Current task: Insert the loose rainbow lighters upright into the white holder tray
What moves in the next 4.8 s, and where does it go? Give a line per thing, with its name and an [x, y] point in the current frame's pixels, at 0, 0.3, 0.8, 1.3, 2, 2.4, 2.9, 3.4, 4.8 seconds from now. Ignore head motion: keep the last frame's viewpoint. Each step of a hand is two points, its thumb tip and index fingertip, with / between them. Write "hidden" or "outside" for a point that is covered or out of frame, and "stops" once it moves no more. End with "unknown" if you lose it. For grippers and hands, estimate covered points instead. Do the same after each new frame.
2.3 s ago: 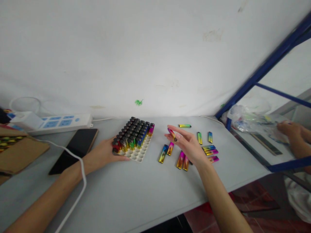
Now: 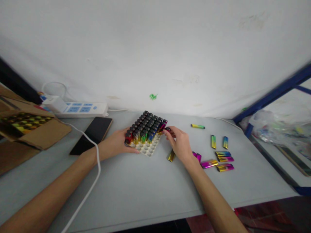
pink and gold lighter: [182, 148] [182, 148] [182, 148] [186, 140] [176, 136] [178, 135] [172, 132] [165, 132] [160, 131]
right hand: [164, 130]/[164, 132] [160, 130]/[162, 132] [186, 140]/[186, 139] [185, 142]/[184, 136] [166, 131]/[174, 143] [171, 132]/[175, 142] [169, 131]/[168, 131] [164, 133]/[162, 133] [191, 153]/[196, 150]

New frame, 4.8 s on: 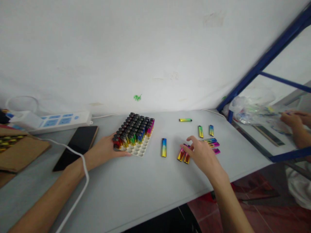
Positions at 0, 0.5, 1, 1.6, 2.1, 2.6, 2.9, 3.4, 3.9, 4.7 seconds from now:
pink and gold lighter: [181, 154] [170, 144] [153, 122] [153, 129] [146, 125] [144, 130] [145, 133] [145, 136] [142, 138] [145, 135]
pink and gold lighter: [187, 156] [187, 156] [187, 156] [187, 156] [187, 156] [187, 156] [187, 156] [187, 156] [164, 138] [153, 135]
right hand: [181, 145]/[185, 142] [170, 142]/[170, 141] [152, 119]/[159, 131] [151, 128]/[156, 139] [151, 128]/[153, 134] [148, 134]/[151, 139] [147, 137]/[149, 139] [179, 144]/[183, 141] [164, 134]/[165, 135] [150, 131]/[157, 142]

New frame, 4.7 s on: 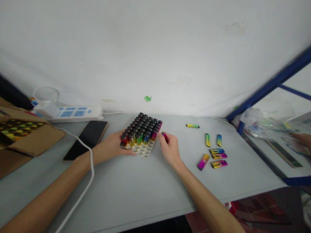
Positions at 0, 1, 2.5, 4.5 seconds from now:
pink and gold lighter: [166, 138] [157, 134] [152, 136] [159, 133]
pink and gold lighter: [219, 164] [219, 164] [219, 164] [205, 162]
blue and gold lighter: [219, 140] [219, 140] [219, 140] [206, 135]
green and gold lighter: [207, 140] [207, 140] [207, 140] [200, 137]
left hand: [137, 151]/[134, 138] [136, 152]/[135, 136] [135, 150]/[129, 139] [147, 148]/[140, 133]
right hand: [157, 132]/[162, 144] [158, 134]/[157, 134] [165, 136]/[167, 137] [194, 137]/[195, 130]

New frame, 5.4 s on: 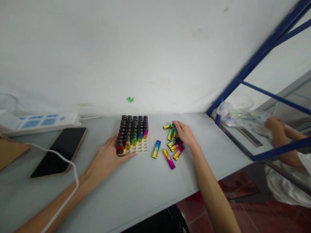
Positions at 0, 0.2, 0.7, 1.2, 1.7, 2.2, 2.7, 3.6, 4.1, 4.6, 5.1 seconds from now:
right hand: [175, 123]/[171, 124] [185, 121]/[181, 122] [189, 130]/[189, 131] [183, 131]/[183, 132] [177, 134]/[178, 132] [185, 132]/[185, 132] [187, 132]/[187, 132] [193, 128]/[193, 131] [174, 120]/[171, 123] [140, 102]/[128, 117] [145, 109]/[136, 121]

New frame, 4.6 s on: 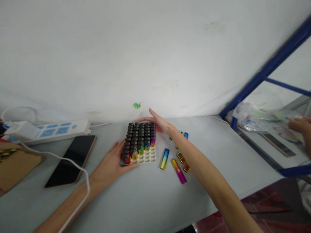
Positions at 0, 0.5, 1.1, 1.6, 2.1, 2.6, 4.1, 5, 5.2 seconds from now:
left hand: [138, 163]/[133, 141] [139, 162]/[134, 142] [139, 166]/[133, 145] [135, 164]/[130, 146] [135, 164]/[130, 147] [135, 166]/[130, 149] stops
right hand: [147, 108]/[136, 124] [152, 115]/[143, 127] [196, 113]/[189, 122] [195, 118]/[190, 128] [194, 121]/[190, 124] [184, 135]/[186, 131] [191, 127]/[190, 132] [191, 122]/[190, 131] [189, 125]/[189, 131]

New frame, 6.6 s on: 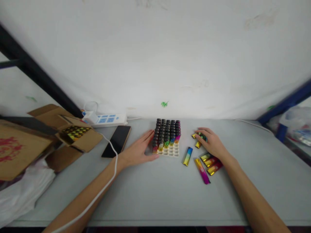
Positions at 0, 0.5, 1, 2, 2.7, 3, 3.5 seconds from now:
blue and gold lighter: [172, 141] [172, 141] [172, 141] [172, 141] [172, 140] [175, 137] [177, 135]
left hand: [158, 157]/[158, 132] [147, 137]/[151, 125] [149, 128]/[152, 121] [160, 126]/[159, 117] stops
right hand: [196, 136]/[194, 133] [198, 134]/[196, 132] [190, 124]/[187, 119] [179, 121]/[171, 121] [171, 143]/[171, 135] [173, 139]/[173, 133] [179, 133]/[180, 126]

